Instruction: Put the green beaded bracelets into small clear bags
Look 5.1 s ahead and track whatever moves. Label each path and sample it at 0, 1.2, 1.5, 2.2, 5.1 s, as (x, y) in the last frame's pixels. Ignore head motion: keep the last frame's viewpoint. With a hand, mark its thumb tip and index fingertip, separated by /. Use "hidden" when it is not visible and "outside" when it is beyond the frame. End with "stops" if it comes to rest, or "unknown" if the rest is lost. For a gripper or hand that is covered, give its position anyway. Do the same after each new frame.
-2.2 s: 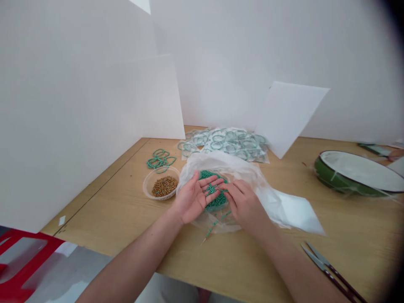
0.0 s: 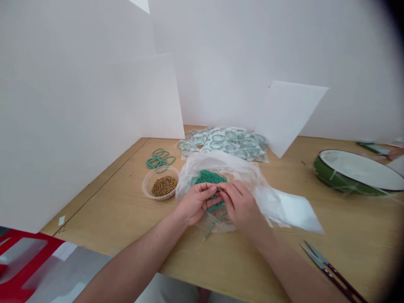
string of green beads: (215, 223) (213, 223) (212, 224) (212, 223) (243, 237)
left hand: (219, 188)/(219, 189) (203, 173)/(220, 179) (221, 186)/(222, 186) (216, 183)/(216, 187) unknown
right hand: (225, 192)/(216, 188) (223, 194)/(215, 189) (225, 191)/(219, 189) (221, 193)/(222, 196) (220, 193)/(219, 194)

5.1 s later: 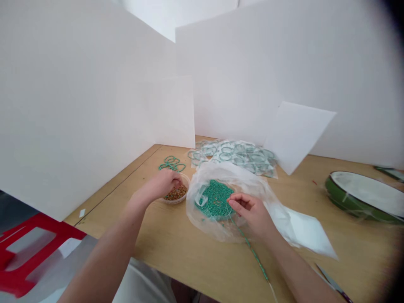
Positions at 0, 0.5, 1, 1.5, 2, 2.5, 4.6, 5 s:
string of green beads: (251, 247) (251, 249) (253, 249) (254, 251) (250, 245) (225, 227) hidden hidden
right hand: (230, 202)/(229, 203) (227, 202)/(226, 204) (225, 203)/(224, 205) (223, 205)/(221, 207) (226, 200)/(225, 195) (256, 186)/(257, 190) unknown

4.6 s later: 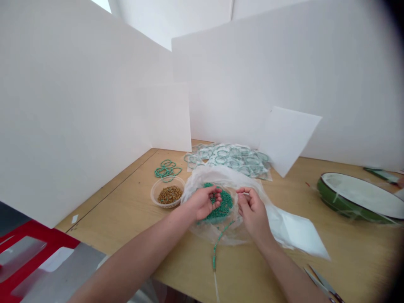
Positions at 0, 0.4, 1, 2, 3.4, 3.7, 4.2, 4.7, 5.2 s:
left hand: (216, 186)/(221, 194) (196, 179)/(217, 185) (196, 179)/(217, 184) (197, 181)/(218, 186) (199, 182)/(220, 188) (199, 181)/(219, 186) (199, 181)/(220, 186) (200, 182)/(221, 187) (202, 183)/(221, 189)

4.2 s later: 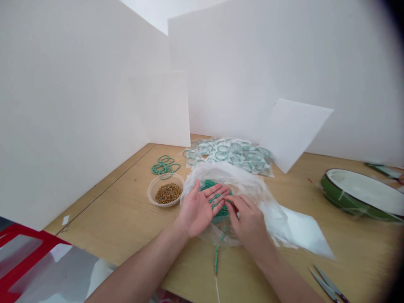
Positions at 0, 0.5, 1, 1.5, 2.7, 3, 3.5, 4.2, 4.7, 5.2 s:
right hand: (230, 203)/(224, 200) (230, 203)/(224, 199) (230, 204)/(221, 188) (231, 202)/(224, 198) (228, 204)/(223, 205) (227, 204)/(222, 205) (227, 205)/(221, 205) (228, 205)/(222, 204) (226, 205)/(218, 199) (227, 205)/(220, 205)

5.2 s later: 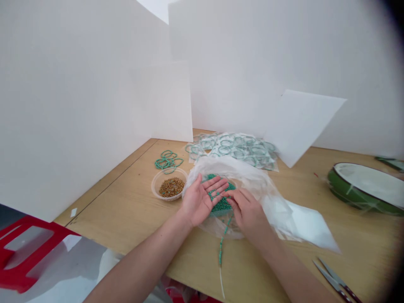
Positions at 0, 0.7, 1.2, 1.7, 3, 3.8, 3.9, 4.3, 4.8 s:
left hand: (202, 174)/(220, 177) (203, 174)/(222, 178) (202, 174)/(221, 178) (205, 175)/(223, 179) (204, 174)/(221, 178) (227, 189)/(226, 192) (228, 190)/(227, 194) (226, 188)/(225, 192) (227, 188)/(227, 195)
right hand: (231, 199)/(224, 198) (228, 200)/(220, 195) (228, 200)/(222, 200) (228, 202)/(220, 202) (227, 200)/(220, 198) (232, 197)/(231, 190) (231, 197)/(233, 190) (226, 197)/(229, 190) (227, 195)/(224, 200)

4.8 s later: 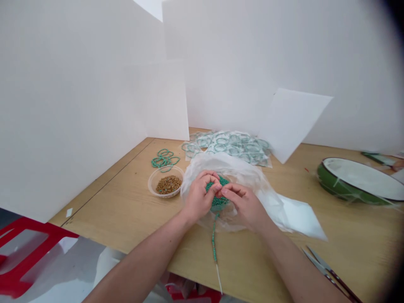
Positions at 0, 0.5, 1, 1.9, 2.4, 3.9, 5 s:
string of green beads: (213, 236) (221, 224) (244, 237) (246, 236) (248, 237) (248, 237) (217, 234)
left hand: (221, 183)/(222, 190) (197, 165)/(199, 170) (214, 177)/(213, 184) (172, 186)/(170, 188) (172, 176)/(172, 178) (230, 195)/(228, 199) (243, 197)/(237, 204)
right hand: (222, 190)/(219, 195) (226, 190)/(225, 196) (224, 206)/(219, 205) (221, 195)/(221, 199) (221, 195)/(222, 198) (238, 183)/(239, 187) (254, 175)/(257, 179)

